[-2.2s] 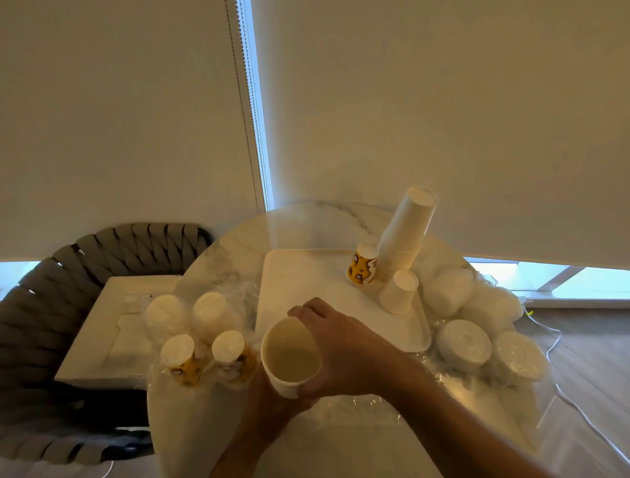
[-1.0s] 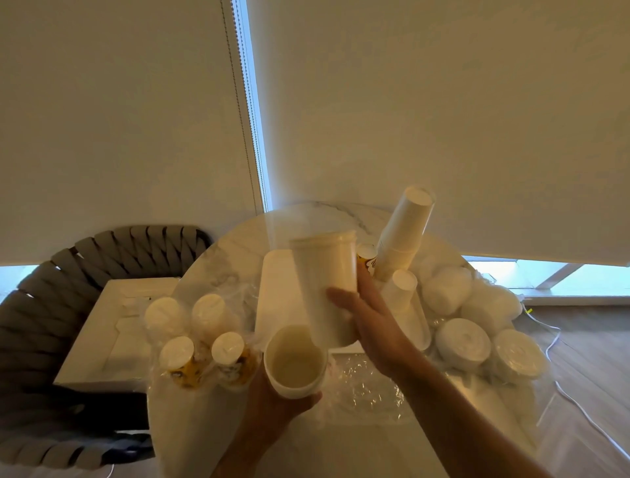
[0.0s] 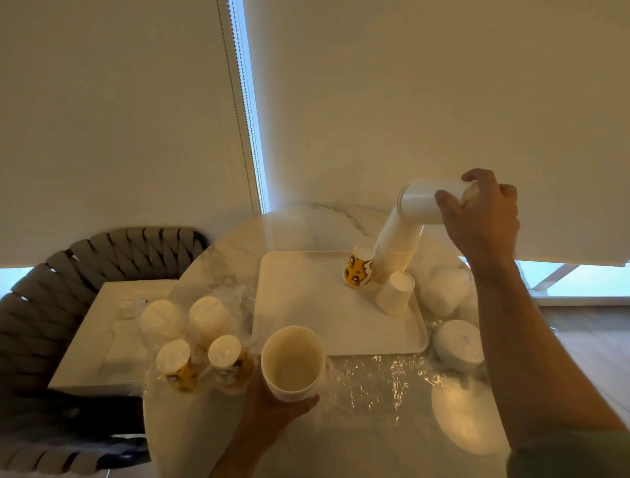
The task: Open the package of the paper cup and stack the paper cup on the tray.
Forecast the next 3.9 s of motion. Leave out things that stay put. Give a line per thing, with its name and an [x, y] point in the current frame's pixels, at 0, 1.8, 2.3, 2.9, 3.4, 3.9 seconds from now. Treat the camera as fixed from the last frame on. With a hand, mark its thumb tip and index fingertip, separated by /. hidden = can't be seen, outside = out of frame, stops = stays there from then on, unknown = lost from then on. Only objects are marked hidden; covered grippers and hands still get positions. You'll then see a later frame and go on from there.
large white paper cup: [435, 202] [409, 215] stops
large white paper cup: [293, 365] [288, 361] [277, 352] [303, 307] [412, 198] [440, 186]
left hand: [324, 408]/[288, 354] [330, 398]/[303, 340] unknown
right hand: [443, 193]/[467, 174] [285, 396]/[279, 315] [273, 392]/[271, 308] [292, 327]/[314, 266] [399, 225]/[440, 190] [430, 187]/[480, 150]

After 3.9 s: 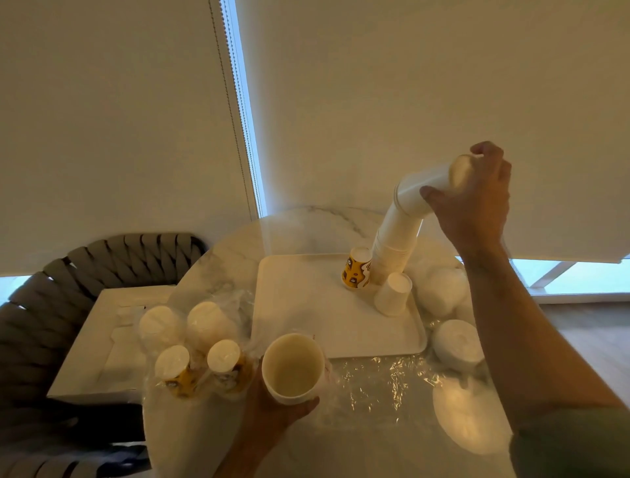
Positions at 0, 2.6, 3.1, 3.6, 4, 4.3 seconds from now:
large white paper cup: [433, 187] [402, 228] stops
large white paper cup: [293, 370] [278, 362] [316, 298] [399, 205] [430, 179] [425, 181]
right hand: [424, 188]/[472, 151] [279, 406]/[273, 321] [309, 320]/[325, 267] [396, 213]/[437, 183] [425, 197]/[461, 143] [442, 194]/[444, 138]

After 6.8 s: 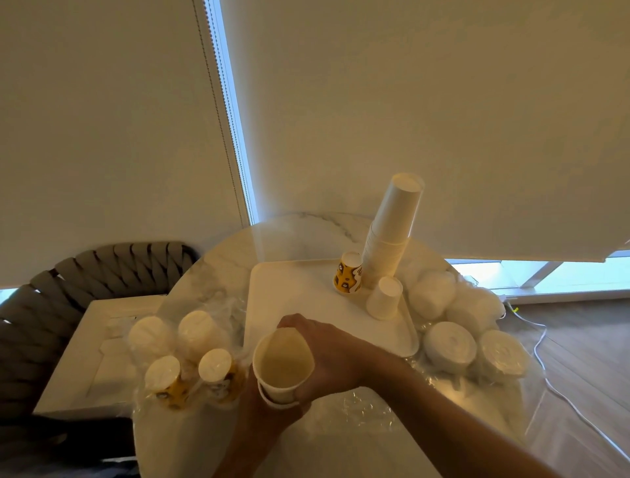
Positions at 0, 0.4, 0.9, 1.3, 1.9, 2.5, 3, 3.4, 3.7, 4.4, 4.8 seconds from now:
large white paper cup: [283, 364] [271, 354] [262, 351] [292, 308] [378, 212] [413, 181] [396, 204] stops
large white paper cup: [279, 402] [281, 393] [285, 380] [288, 370] [283, 378] [283, 381] [285, 381] [291, 374] [295, 370] [293, 354] [286, 331]
left hand: [315, 405]/[287, 358] [309, 396]/[289, 358] [308, 399]/[296, 383] [313, 398]/[282, 346] [310, 408]/[286, 355] [310, 415]/[281, 359] [311, 416]/[284, 358] [313, 409]/[288, 353] [319, 403]/[289, 343] [315, 397]/[282, 345] [314, 369]/[280, 321]
right hand: [283, 395]/[274, 324] [273, 389]/[271, 317] [276, 388]/[276, 309] [296, 316]/[303, 281] [379, 230]/[412, 180] [430, 182]/[421, 147] [417, 223]/[404, 173] [328, 311]/[319, 303] [313, 347]/[311, 341] [306, 313]/[301, 313] [284, 363]/[284, 300]

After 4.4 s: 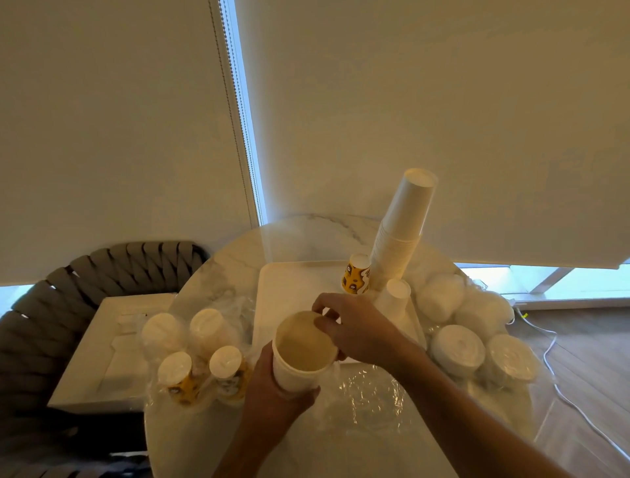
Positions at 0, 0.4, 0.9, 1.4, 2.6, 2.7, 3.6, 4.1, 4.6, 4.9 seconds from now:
large white paper cup: [303, 352] [297, 329] [296, 313] [304, 304] [426, 171] [418, 175] [412, 199] stops
clear plastic sleeve with red print: [327, 388] [319, 386] [318, 385] [318, 384] [312, 374] [312, 374] [288, 316] [293, 292] [288, 285] [295, 279]
left hand: [323, 396]/[291, 344] [323, 368]/[290, 320] [328, 354]/[295, 313] [329, 352]/[297, 311] [294, 354]/[293, 342] [295, 354]/[293, 343] [254, 311]/[254, 295] [217, 305]/[222, 290] [184, 292]/[188, 285] [174, 268]/[195, 265]
right hand: [316, 312]/[311, 312] [294, 360]/[294, 299] [285, 354]/[304, 284] [286, 347]/[313, 282] [423, 151]/[456, 133] [413, 164]/[438, 143] [332, 325]/[325, 307] [358, 280]/[379, 280] [394, 277]/[395, 250] [410, 277]/[419, 242]

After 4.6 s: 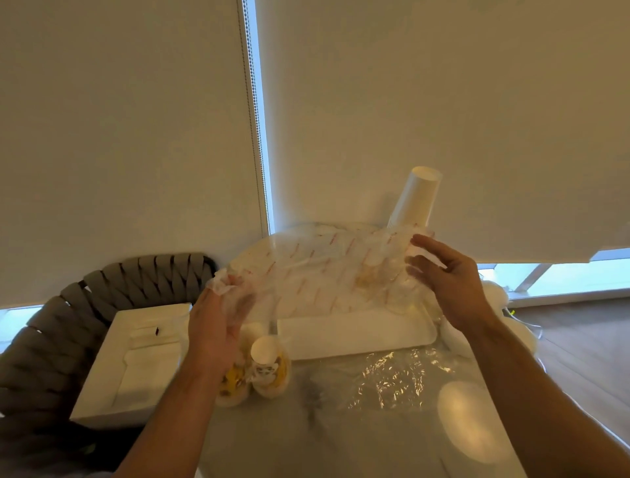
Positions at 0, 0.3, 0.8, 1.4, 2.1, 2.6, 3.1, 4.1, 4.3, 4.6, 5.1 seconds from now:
clear plastic sleeve with red print: [325, 273] [330, 268] [370, 251] [361, 243] [364, 246] [362, 252] [365, 266] [371, 271] [373, 264] [376, 252] [372, 259]
left hand: [233, 284]/[237, 277] [223, 263]/[239, 261] [280, 283]/[279, 261] [239, 236]/[265, 254] [228, 255]/[237, 249] [225, 280]/[233, 253] [236, 308]/[253, 277] [254, 318]/[260, 275] [248, 304]/[257, 282] [256, 286]/[255, 271] [245, 265]/[250, 252]
right hand: [415, 262]/[413, 239] [428, 261]/[433, 232] [462, 240]/[469, 214] [479, 246]/[476, 232] [481, 258]/[476, 230] [487, 271]/[482, 228] [481, 272]/[477, 231] [491, 257]/[488, 227] [491, 252]/[489, 223] [492, 244]/[491, 215] [489, 253]/[482, 231]

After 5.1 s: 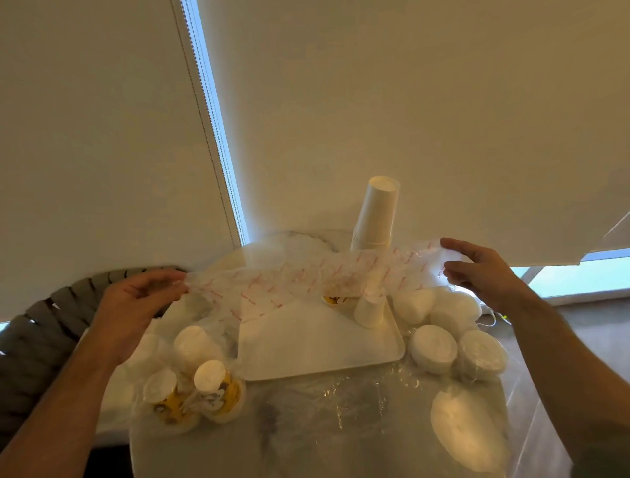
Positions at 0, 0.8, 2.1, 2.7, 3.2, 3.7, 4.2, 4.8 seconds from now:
clear plastic sleeve with red print: [320, 277] [316, 285] [337, 302] [340, 300] [331, 291] [324, 281] [324, 272] [324, 276]
left hand: [180, 288]/[183, 275] [166, 283]/[180, 277] [205, 350]/[226, 307] [224, 350]/[239, 313] [201, 306]/[211, 279] [192, 296]/[198, 272] [199, 294]/[203, 259] [198, 342]/[206, 263]
right hand: [448, 267]/[442, 243] [451, 268]/[444, 243] [452, 256]/[451, 230] [460, 260]/[452, 218] [455, 273]/[449, 227] [455, 276]/[445, 236] [456, 271]/[447, 221] [456, 266]/[447, 217]

